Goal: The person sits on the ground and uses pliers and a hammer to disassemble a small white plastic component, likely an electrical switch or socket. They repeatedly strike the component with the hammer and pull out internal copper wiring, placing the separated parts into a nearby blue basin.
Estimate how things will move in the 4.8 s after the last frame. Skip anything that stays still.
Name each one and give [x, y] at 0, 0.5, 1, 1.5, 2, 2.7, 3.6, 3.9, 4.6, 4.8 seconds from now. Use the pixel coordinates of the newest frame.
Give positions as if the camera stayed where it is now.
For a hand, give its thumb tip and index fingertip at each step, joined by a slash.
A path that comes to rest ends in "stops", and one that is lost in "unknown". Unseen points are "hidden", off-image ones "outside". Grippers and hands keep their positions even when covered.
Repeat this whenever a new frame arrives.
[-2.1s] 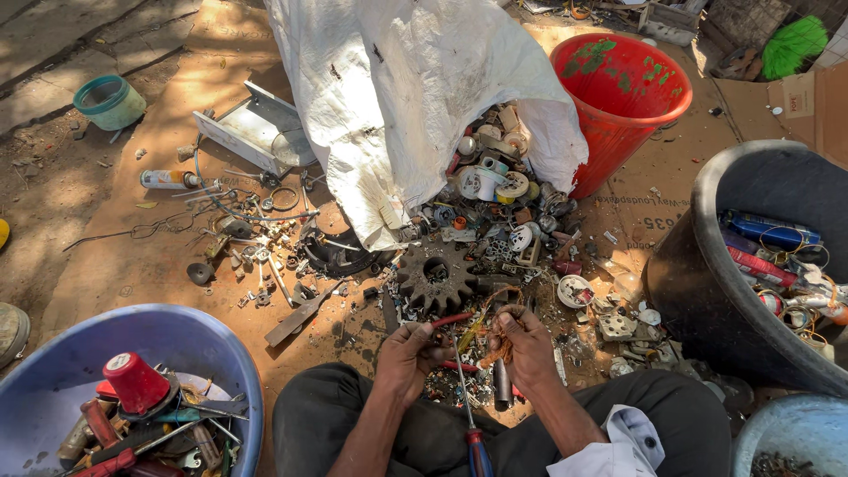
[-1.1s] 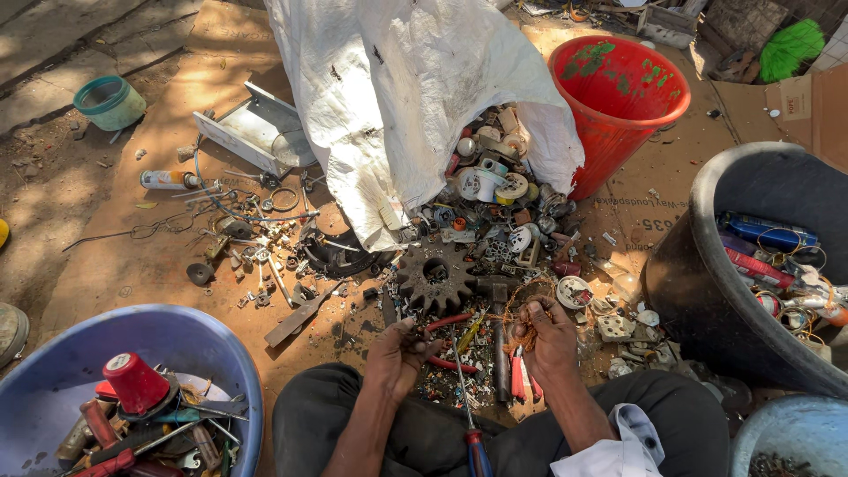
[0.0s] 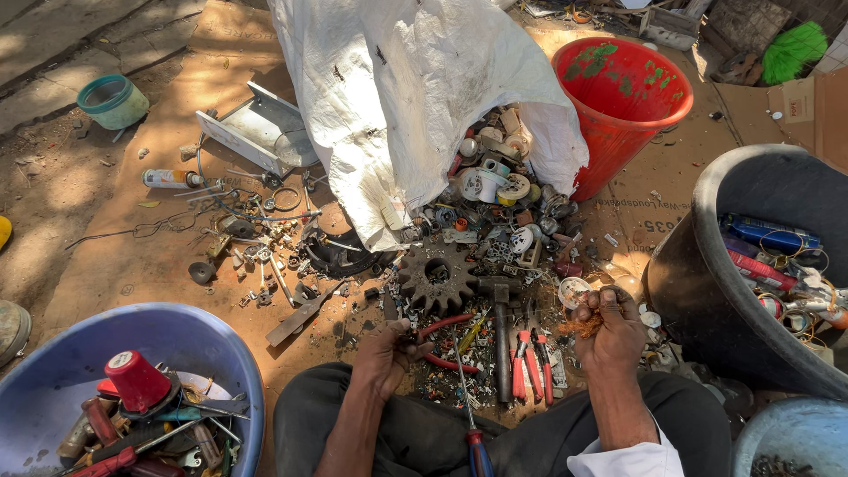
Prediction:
bundle of thin copper wire: [586, 321] [614, 318] [662, 314] [672, 315] [687, 317] hidden [493, 334] [527, 317] [702, 326] [602, 334]
small dark coil core: [408, 337] [402, 342] [405, 338] [395, 336] [402, 343] [436, 353] [423, 348] [409, 340] [417, 343] [426, 348]
left hand: [407, 321]/[407, 333] [397, 321]/[398, 328] [393, 324]/[398, 331] [392, 315]/[394, 324] [404, 329]/[405, 336] [436, 342]/[435, 346] [424, 334]/[424, 339] [408, 326]/[408, 332] [416, 325]/[417, 335] [428, 330]/[428, 337]
right hand: [610, 291]/[606, 292] [647, 290]/[643, 292] [688, 293]/[686, 292] [705, 294]/[699, 297] [722, 299]/[716, 298] [448, 359]/[444, 354] [487, 332]/[483, 331] [533, 307]/[529, 306] [738, 298]/[737, 290] [614, 303]/[607, 302]

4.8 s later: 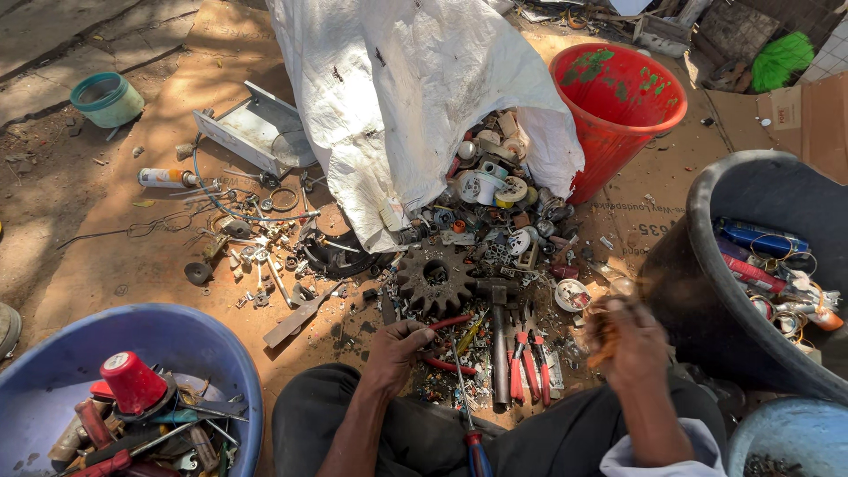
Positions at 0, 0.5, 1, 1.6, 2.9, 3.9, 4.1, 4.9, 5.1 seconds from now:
bundle of thin copper wire: [602, 334] hidden hidden [492, 332] [635, 329] [807, 360] [829, 363] [638, 367] [586, 334]
small dark coil core: [427, 347] [441, 351] [443, 352] [425, 348] [398, 339] [403, 336] [404, 360] hidden hidden
left hand: [429, 330]/[429, 337] [440, 340]/[440, 345] [444, 342]/[445, 347] [426, 332]/[426, 339] [396, 318]/[396, 325] [397, 320]/[399, 326] [406, 342]/[407, 346] [489, 362]/[462, 269] [603, 385]/[605, 351]
right hand: [614, 303]/[606, 302] [457, 358]/[456, 362] [468, 349]/[466, 346] [501, 331]/[499, 331] [640, 298]/[642, 293] [839, 335]/[831, 340] [843, 338]/[835, 338] [638, 364]/[628, 358] [593, 307]/[584, 308]

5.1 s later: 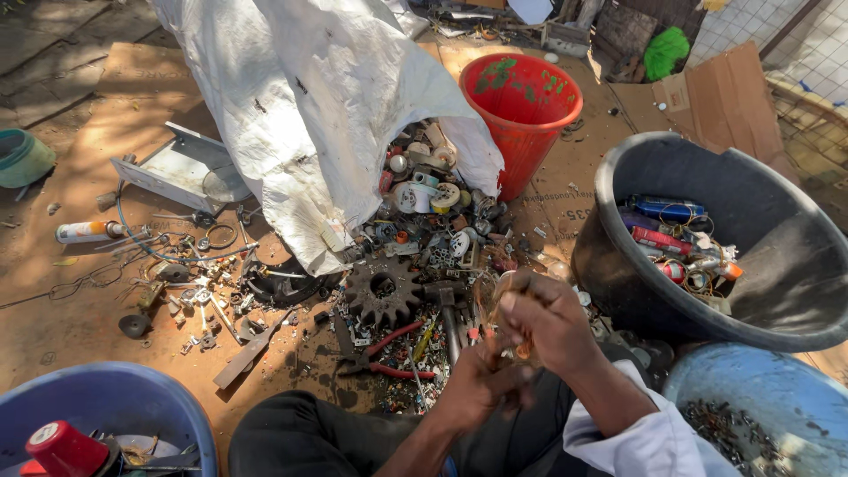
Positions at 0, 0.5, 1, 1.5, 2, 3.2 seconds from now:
bundle of thin copper wire: [509, 325] [472, 350] [442, 370] hidden hidden [433, 368]
left hand: [530, 370]/[532, 338] [457, 357]/[452, 337] [402, 338]/[423, 345] [468, 372]/[436, 338] [443, 375]/[454, 376] [412, 354]/[400, 331]
right hand: [509, 299]/[502, 302] [465, 333]/[440, 340] [474, 337]/[442, 334] [444, 347]/[430, 341] [482, 327]/[444, 327] [451, 329]/[422, 355]

